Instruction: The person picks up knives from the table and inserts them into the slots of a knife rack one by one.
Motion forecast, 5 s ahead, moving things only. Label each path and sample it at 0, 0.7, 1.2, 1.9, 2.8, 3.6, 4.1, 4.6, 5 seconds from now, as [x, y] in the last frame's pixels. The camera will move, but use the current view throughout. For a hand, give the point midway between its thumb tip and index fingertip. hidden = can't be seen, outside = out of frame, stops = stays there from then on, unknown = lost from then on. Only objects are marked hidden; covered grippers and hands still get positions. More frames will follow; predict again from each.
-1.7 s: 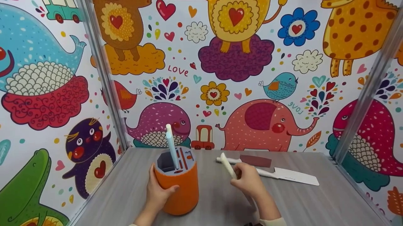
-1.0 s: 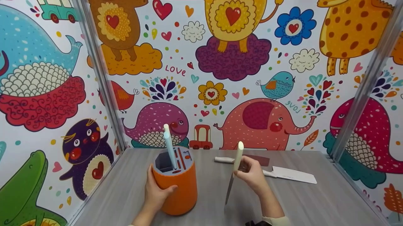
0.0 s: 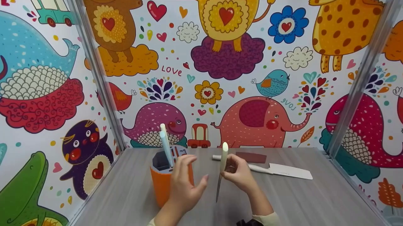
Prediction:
cream-handled knife: [222, 171] [211, 174] [205, 176] [197, 171] [178, 169] [165, 138] [165, 135] [169, 137] [172, 141]
left hand: [201, 168] [212, 159] [210, 162] [200, 157] [179, 157] [164, 126] [163, 120] [168, 123] [173, 129]
right hand: [221, 172] [210, 175] [204, 177] [206, 176] [190, 182] stops

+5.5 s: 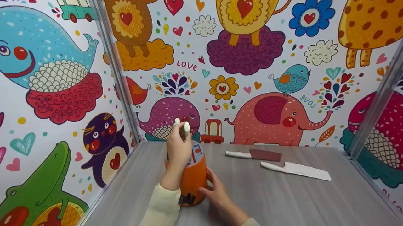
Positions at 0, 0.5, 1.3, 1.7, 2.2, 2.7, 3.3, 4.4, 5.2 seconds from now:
white cleaver: [295, 169] [295, 169] [295, 169] [295, 169] [295, 169] [295, 169] [292, 169] [288, 174] [271, 166]
left hand: [188, 130] [183, 136] [174, 165] stops
right hand: [201, 179] [201, 179] [201, 179] [203, 181] [242, 171] [271, 166] [270, 173] [269, 162] [274, 149]

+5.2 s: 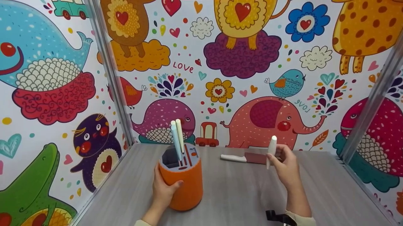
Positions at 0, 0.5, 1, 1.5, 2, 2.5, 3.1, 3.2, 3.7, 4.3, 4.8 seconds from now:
white cleaver: [268, 171] [261, 171] [253, 173] [247, 175] [238, 177] [230, 179] [221, 181] [221, 181] [214, 179] [203, 176] [189, 175]
left hand: [171, 170] [170, 170] [175, 168] [216, 165] [223, 155] [226, 158] [227, 157] [227, 157] [221, 155] [211, 151] [193, 152]
right hand: [270, 153] [262, 154] [253, 157] [245, 158] [237, 161] [227, 164] [219, 169] [218, 169] [221, 164] [211, 173] [198, 182]

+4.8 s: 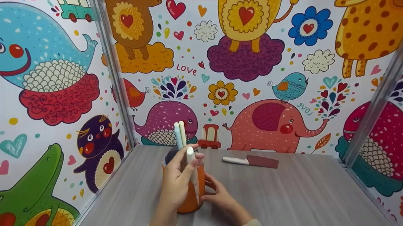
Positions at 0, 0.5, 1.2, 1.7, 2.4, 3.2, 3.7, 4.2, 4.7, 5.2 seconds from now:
white cleaver: [195, 176] [181, 167] [174, 137] [180, 136] [185, 141] [188, 145] [189, 148] [190, 150] stops
left hand: [197, 153] [181, 147] [169, 116] [179, 114] [188, 122] [192, 127] [193, 131] [195, 135] [190, 132] [186, 147]

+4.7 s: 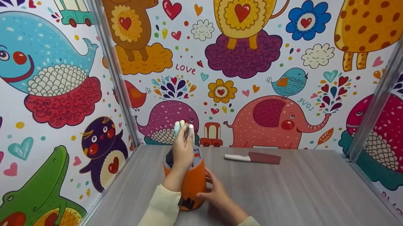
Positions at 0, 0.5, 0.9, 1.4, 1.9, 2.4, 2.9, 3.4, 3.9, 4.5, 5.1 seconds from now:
white-handled knife with reddish blade: [252, 158] [252, 158] [252, 158] [252, 158] [252, 158] [252, 158] [252, 158] [252, 156] [249, 162] [249, 173] [252, 173]
left hand: [190, 131] [185, 146] [171, 163] [175, 166] stops
right hand: [198, 181] [199, 181] [199, 181] [200, 181] [213, 180] [241, 166] [238, 163] [239, 162] [240, 167] [233, 176] [236, 169]

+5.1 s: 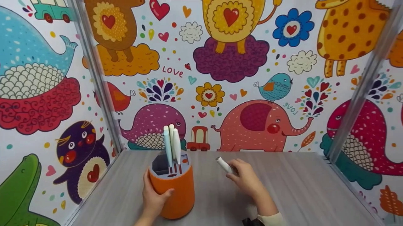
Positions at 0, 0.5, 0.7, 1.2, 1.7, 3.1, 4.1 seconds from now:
white-handled knife with reddish blade: [242, 179] [234, 177] [232, 179] [229, 181] [225, 183] [205, 187] [191, 186]
left hand: [161, 176] [162, 175] [160, 175] [172, 173] [195, 161] [205, 162] [191, 158]
right hand: [225, 174] [231, 165] [229, 165] [225, 167] [220, 169] [207, 177] [200, 182]

